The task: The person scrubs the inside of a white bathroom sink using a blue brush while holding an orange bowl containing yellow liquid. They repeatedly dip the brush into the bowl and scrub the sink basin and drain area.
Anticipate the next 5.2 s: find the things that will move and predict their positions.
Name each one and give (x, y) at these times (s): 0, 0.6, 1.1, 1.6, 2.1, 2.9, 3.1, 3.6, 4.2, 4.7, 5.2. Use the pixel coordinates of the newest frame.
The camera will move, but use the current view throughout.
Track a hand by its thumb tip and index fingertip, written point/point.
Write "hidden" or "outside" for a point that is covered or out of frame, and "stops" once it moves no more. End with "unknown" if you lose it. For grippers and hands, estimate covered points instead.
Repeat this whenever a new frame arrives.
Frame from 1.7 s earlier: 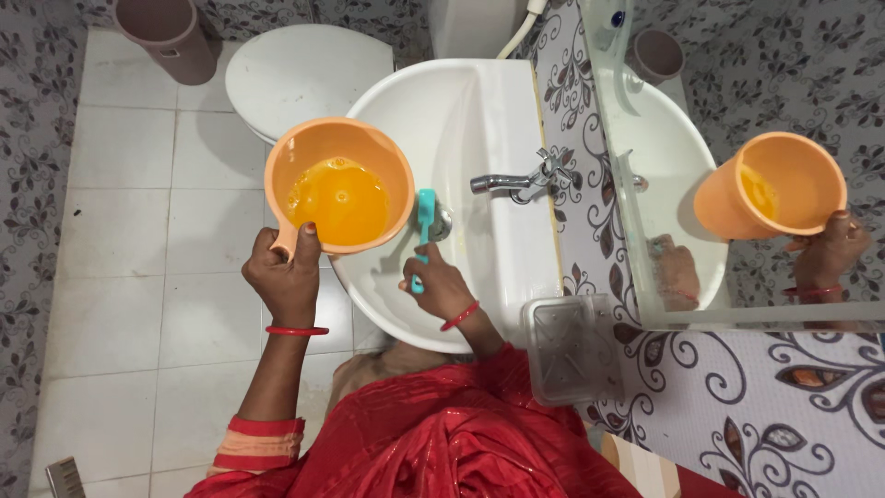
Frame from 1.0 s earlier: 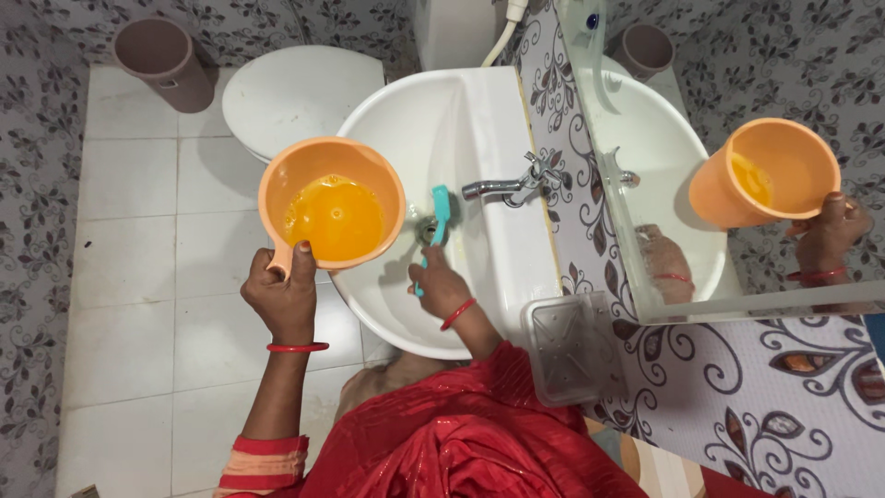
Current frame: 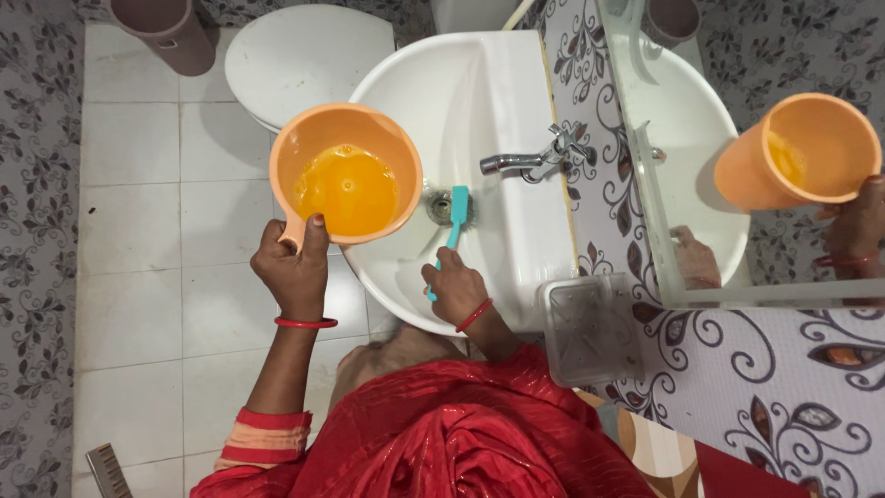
turquoise scrub brush: (452, 238) (463, 272) (452, 286) (430, 263) (445, 216) (428, 223) (455, 199) (436, 221) (443, 278) (459, 255) (455, 281)
right hand: (430, 290)/(433, 282) (418, 315)/(441, 303) (438, 312)/(448, 310) (434, 294)/(438, 282) (423, 280)/(433, 270) (419, 271)/(428, 261) (425, 249)/(440, 240) (426, 268)/(438, 260) (435, 281)/(448, 283) (435, 290)/(452, 291) (421, 307)/(440, 304)

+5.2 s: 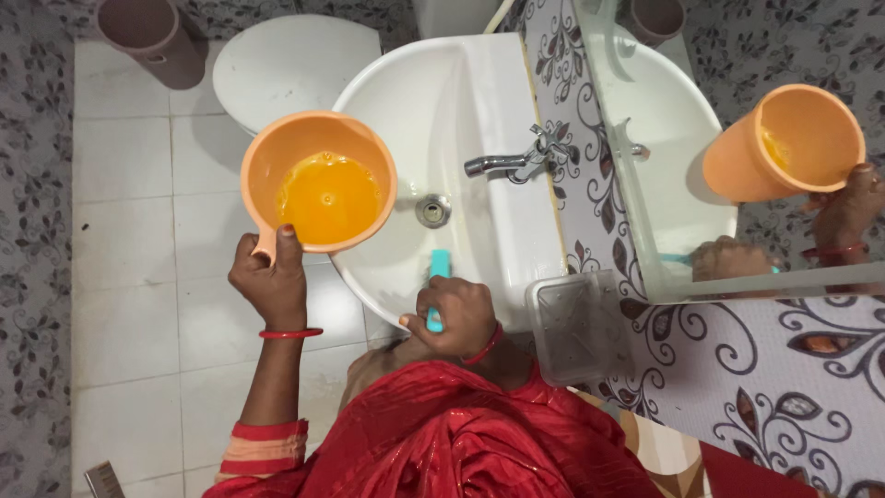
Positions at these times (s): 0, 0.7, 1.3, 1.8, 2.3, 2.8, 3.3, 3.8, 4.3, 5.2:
turquoise scrub brush: (437, 285) (437, 242) (400, 263) (424, 217) (429, 216) (419, 230) (436, 243) (412, 262) (428, 230) (429, 255)
left hand: (286, 223)/(273, 262) (288, 224)/(277, 261) (296, 227)/(283, 260) (299, 231)/(286, 261) (283, 231)/(276, 267) (286, 227)/(277, 265) (289, 228)/(275, 267) (285, 227)/(282, 253) (293, 225)/(280, 259) (300, 227)/(292, 263)
right hand: (404, 313)/(423, 309) (405, 303)/(417, 284) (399, 317)/(404, 296) (405, 289)/(415, 270) (410, 277)/(417, 260) (406, 292)/(413, 273) (400, 290)/(415, 281) (375, 304)/(398, 286) (388, 286)/(408, 268) (408, 297)/(422, 290)

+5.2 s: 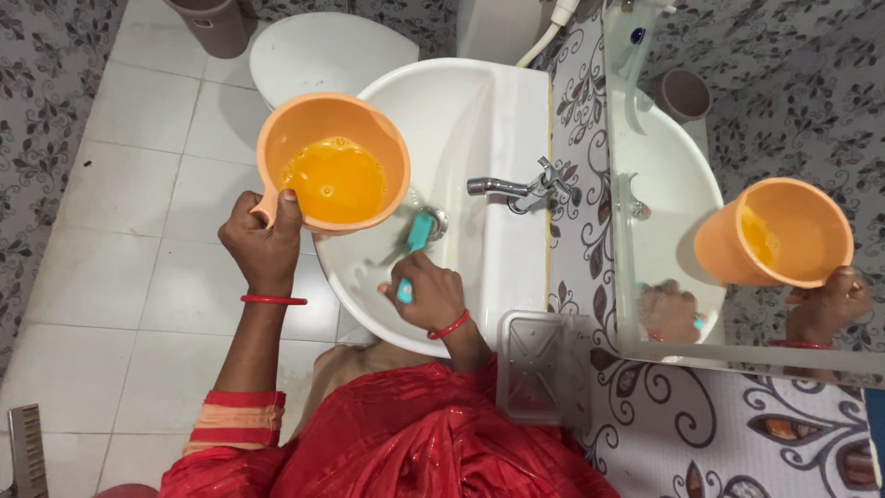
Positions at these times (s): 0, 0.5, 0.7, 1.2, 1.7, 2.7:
left hand: (291, 191)/(275, 225) (282, 191)/(270, 228) (285, 190)/(270, 229) (282, 191)/(267, 230) (281, 189)/(265, 226) (269, 182)/(250, 216)

